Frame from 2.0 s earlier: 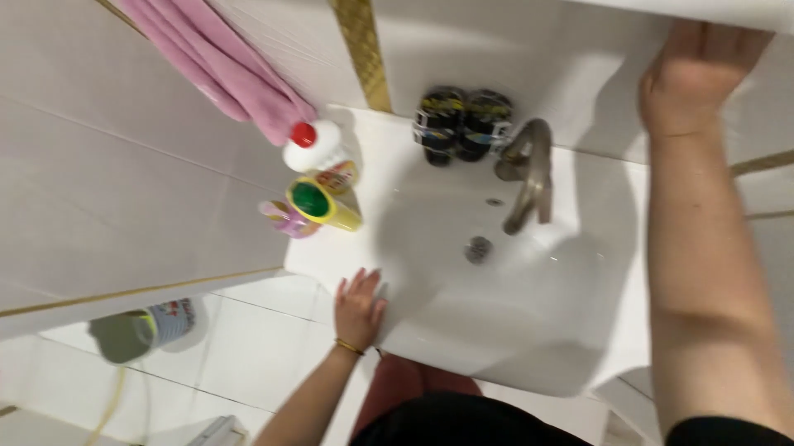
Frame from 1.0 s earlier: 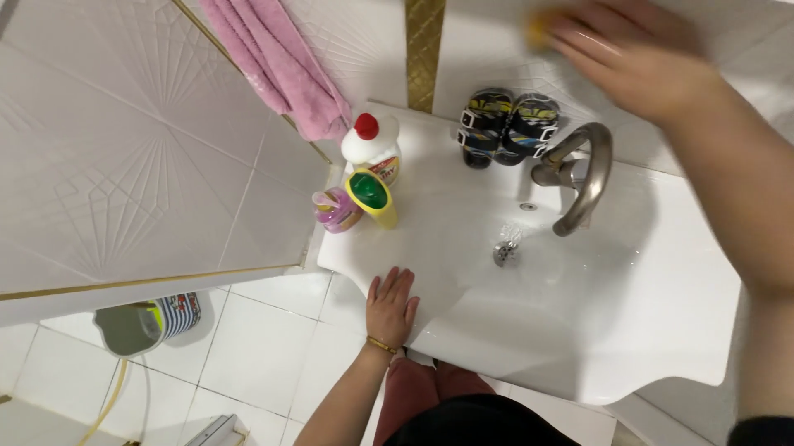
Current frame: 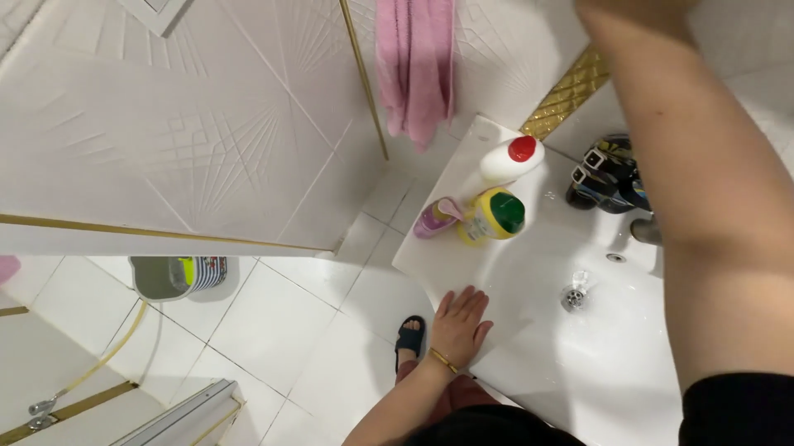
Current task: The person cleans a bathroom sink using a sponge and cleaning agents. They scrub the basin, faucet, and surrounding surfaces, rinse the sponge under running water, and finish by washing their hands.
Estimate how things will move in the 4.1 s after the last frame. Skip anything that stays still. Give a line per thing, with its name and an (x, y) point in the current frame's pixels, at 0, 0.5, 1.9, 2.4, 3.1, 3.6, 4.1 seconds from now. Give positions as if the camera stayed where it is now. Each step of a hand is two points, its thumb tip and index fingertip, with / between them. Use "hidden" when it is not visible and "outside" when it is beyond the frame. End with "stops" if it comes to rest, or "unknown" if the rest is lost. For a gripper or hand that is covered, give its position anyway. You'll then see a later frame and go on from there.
yellow and green sponge: outside (652, 52) hidden hidden (499, 253) outside outside
left hand: (494, 321)/(488, 295) (490, 334)/(485, 309) (484, 320)/(484, 306) (491, 323)/(489, 308) (480, 331)/(477, 314) (473, 323)/(469, 306) (488, 331)/(488, 316)

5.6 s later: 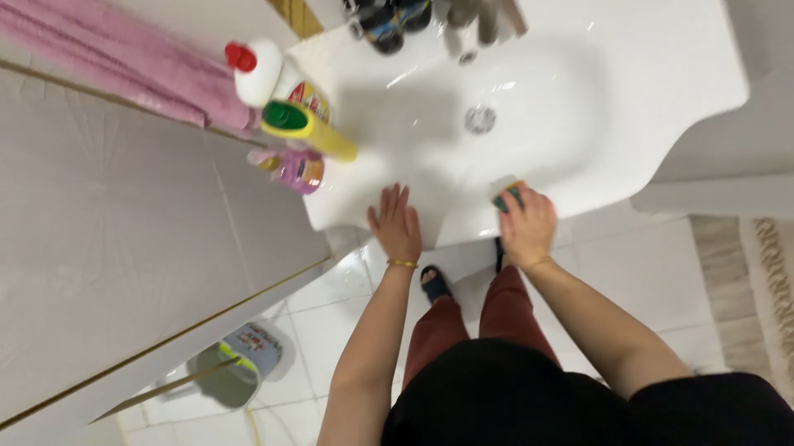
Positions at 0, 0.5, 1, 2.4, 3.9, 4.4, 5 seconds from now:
yellow and green sponge: (509, 196) (426, 229) (678, 142) (393, 187) outside (611, 42) (561, 3)
purple soap pump bottle: (295, 168) (295, 168) (295, 168) (295, 168) outside outside outside
yellow cleaner bottle with green cap: (309, 130) (309, 130) (309, 130) (309, 130) outside outside outside
white Fairy bottle with red cap: (278, 82) (278, 82) (278, 82) (278, 82) (278, 82) (278, 82) (287, 104)
left hand: (412, 207)/(410, 188) (390, 206)/(391, 181) (416, 198)/(405, 179) (329, 170)/(274, 165) outside (373, 132)/(347, 137) (321, 118)/(295, 104)
right hand: (502, 214)/(502, 193) (434, 242)/(424, 234) (631, 150)/(655, 138) (384, 166)/(383, 130) outside (612, 5)/(622, 3) outside

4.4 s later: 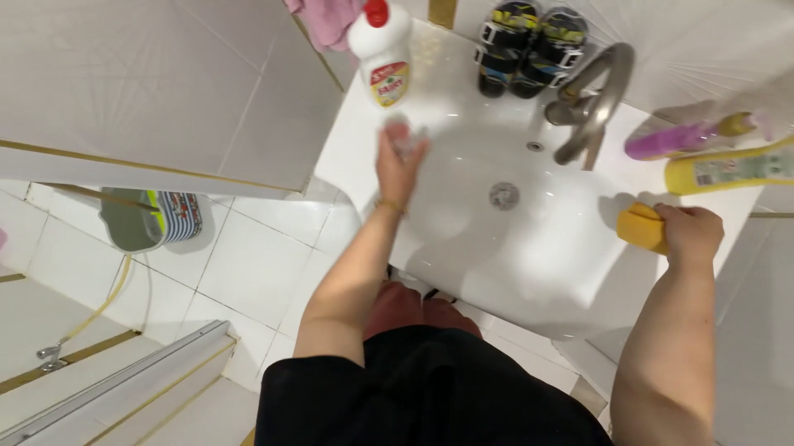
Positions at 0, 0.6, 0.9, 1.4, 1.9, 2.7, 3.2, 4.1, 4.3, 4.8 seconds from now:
yellow and green sponge: (644, 228) (636, 171) (613, 247) (625, 362) (612, 312) (500, 188) (383, 160) (373, 106) (403, 52) (414, 27)
white Fairy bottle with red cap: (383, 52) (389, 72) (455, 192) (745, 267) (719, 270) stops
pair of black children's sandals: (530, 50) (530, 50) (530, 50) (530, 50) (530, 50) (530, 50) (530, 50) (530, 50) (530, 50) (541, 61)
left hand: (432, 144)/(410, 131) (403, 100)/(393, 72) (461, 216)/(460, 177) (738, 291)/(766, 246) (677, 283)/(687, 244) (396, 210)/(404, 211) (336, 169)/(345, 168) (453, 76)/(467, 54) (519, 76)/(572, 51) (522, 63)/(542, 63)
right hand: (666, 204)/(673, 209) (663, 152)/(666, 155) (628, 224)/(630, 229) (654, 349)/(648, 350) (628, 330)/(647, 313) (490, 193)/(518, 185) (376, 177)/(367, 156) (365, 134)/(366, 125) (384, 81)/(393, 51) (428, 66)/(454, 46)

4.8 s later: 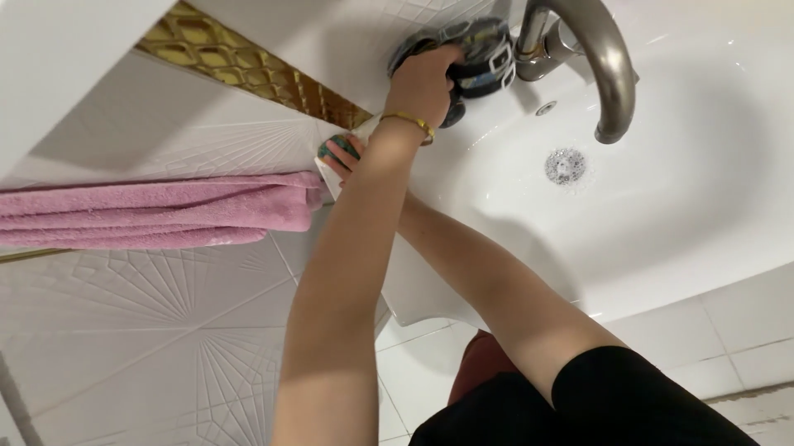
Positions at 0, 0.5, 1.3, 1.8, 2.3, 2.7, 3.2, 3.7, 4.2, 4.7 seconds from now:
yellow and green sponge: (337, 149) (488, 79) (485, 138) (502, 235) (623, 152) (569, 188) (509, 228) (457, 263) (356, 192) (436, 106)
pair of black children's sandals: (459, 62) (408, 47) (448, 50) (474, 44) hidden hidden hidden (483, 59) stops
left hand: (444, 78)/(460, 58) (415, 66)/(413, 51) (458, 58)/(456, 44) (486, 43)/(482, 24) unknown
right hand: (377, 157)/(378, 123) (464, 110)/(467, 83) (457, 158)/(499, 136) (505, 247)/(512, 231) (603, 137)/(618, 124) (682, 79)/(661, 126) (630, 137)/(626, 151) (460, 273)/(466, 263) (374, 221)/(351, 207) (418, 138)/(421, 105)

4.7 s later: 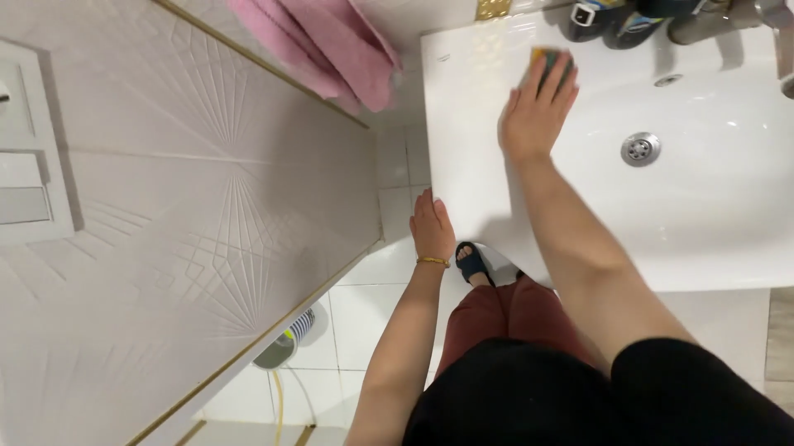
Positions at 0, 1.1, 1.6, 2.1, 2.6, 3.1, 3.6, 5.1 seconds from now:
yellow and green sponge: (550, 64) (683, 237) (778, 241) (740, 257) (700, 273) (659, 290) (559, 257) (622, 250)
left hand: (436, 200)/(430, 190) (521, 214)/(509, 191) (518, 211)/(506, 190) (532, 213)/(522, 189) (546, 206)/(525, 183) (550, 208)/(534, 187) (523, 214)/(520, 189) (551, 194)/(539, 169)
right hand: (510, 90)/(536, 56) (675, 252)/(671, 239) (755, 260)/(760, 243) (791, 258)/(763, 228) (579, 247)/(561, 242) (669, 296)/(680, 266) (563, 271)/(549, 255) (623, 264)/(629, 247)

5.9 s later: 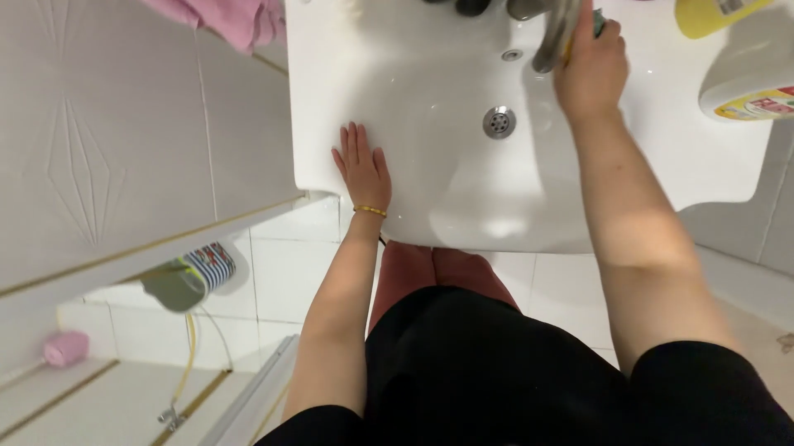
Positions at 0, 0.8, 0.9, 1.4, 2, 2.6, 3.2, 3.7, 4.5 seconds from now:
yellow and green sponge: (591, 27) (508, 95) (506, 91) (523, 68) (508, 82) (515, 63) (541, 81) (562, 95) (543, 72)
right hand: (572, 56)/outside (515, 92)/(518, 54) (511, 79)/(507, 55) (510, 46)/(512, 52) (509, 82)/(515, 54) (507, 49)/(520, 20) (518, 72)/(515, 109) (538, 95)/(571, 45) (526, 75)/(569, 18)

